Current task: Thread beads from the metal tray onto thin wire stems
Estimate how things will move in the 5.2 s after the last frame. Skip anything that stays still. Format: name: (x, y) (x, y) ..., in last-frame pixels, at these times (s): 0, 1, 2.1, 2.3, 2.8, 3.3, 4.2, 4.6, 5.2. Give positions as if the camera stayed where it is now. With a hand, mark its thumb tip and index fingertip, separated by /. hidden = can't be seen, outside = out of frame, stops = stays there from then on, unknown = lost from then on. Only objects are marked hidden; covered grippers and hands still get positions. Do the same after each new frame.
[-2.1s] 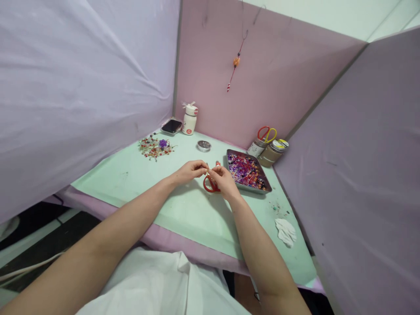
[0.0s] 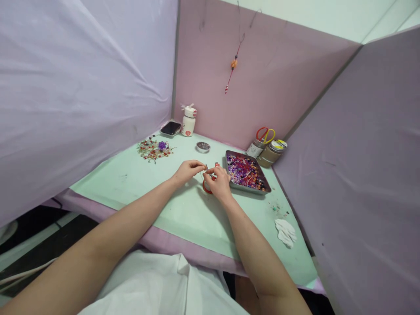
thin beaded wire stem: (205, 171) (201, 172) (204, 171) (204, 171) (206, 170) (211, 177) (207, 168) stops
left hand: (206, 168)/(206, 168) (204, 169)/(203, 172) (206, 168)/(206, 168) (206, 169)/(206, 169) (207, 173)/(209, 174) (210, 181)/(211, 182) (206, 167)/(206, 166) (208, 172)/(209, 171) (208, 170)/(209, 170)
right hand: (207, 173)/(207, 174) (196, 181)/(192, 182) (203, 172)/(203, 181) (204, 171)/(203, 178) (207, 169)/(208, 174) (225, 160)/(225, 164) (218, 166)/(220, 163) (209, 169)/(210, 169) (207, 171)/(206, 174)

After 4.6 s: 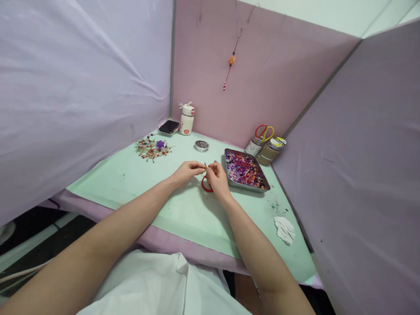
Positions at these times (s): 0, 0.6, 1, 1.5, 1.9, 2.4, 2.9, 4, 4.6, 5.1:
left hand: (207, 171)/(208, 169) (206, 169)/(208, 169) (205, 166)/(206, 165) (204, 165)/(204, 164) (205, 171)/(206, 169) (206, 171)/(206, 170) (206, 170)/(206, 169) (205, 164)/(204, 172) (205, 172)/(202, 173) (201, 166)/(199, 168)

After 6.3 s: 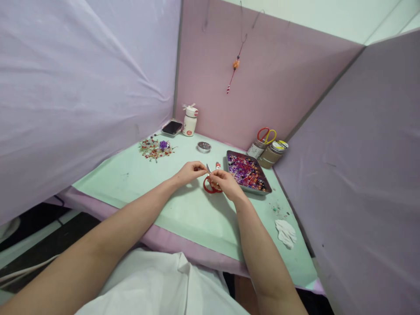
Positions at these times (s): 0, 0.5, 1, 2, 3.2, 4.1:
right hand: (209, 175)/(210, 178) (209, 173)/(210, 178) (209, 173)/(210, 179) (212, 171)/(213, 174) (202, 177)/(198, 178) (207, 174)/(204, 175)

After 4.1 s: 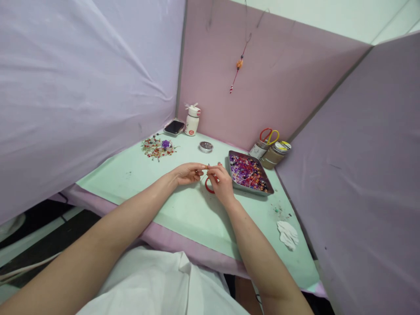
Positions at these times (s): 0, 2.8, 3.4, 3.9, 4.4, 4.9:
thin beaded wire stem: (205, 169) (212, 172) (213, 175) (211, 170) stops
left hand: (206, 168)/(206, 167) (213, 174)/(212, 174) (213, 178)/(213, 178) (212, 170)/(211, 170) stops

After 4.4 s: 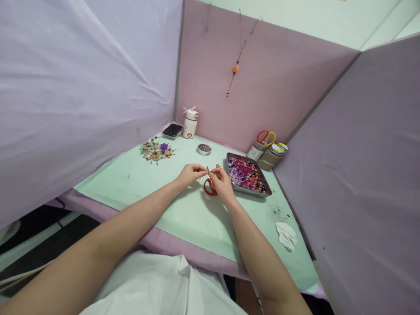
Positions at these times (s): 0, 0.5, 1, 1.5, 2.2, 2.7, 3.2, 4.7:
thin beaded wire stem: (209, 172) (208, 172) (207, 171) (207, 172) (208, 172) (207, 174) (205, 174) (199, 175)
left hand: (209, 172)/(209, 173) (210, 172)/(211, 173) (206, 171)/(208, 169) (208, 172)/(208, 171) (210, 173)/(209, 173) (207, 174)/(206, 175) (202, 165)/(206, 174) (197, 174)/(198, 175)

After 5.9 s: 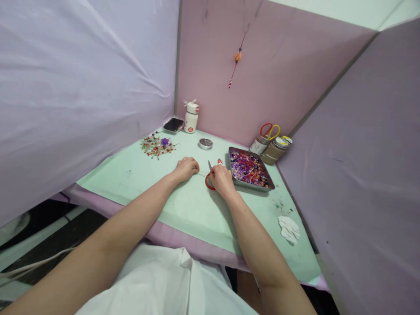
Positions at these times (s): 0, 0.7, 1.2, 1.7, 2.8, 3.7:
thin beaded wire stem: (200, 172) (200, 169) (191, 168) (192, 169) (195, 167) (194, 166)
left hand: (197, 171)/(198, 172) (200, 171)/(202, 166) (220, 164)/(223, 157) (218, 171)/(221, 171) stops
right hand: (214, 172)/(211, 174) (230, 168)/(227, 166) (225, 166)/(223, 164) (223, 169)/(220, 165) (251, 152)/(248, 153) (243, 166)/(240, 165)

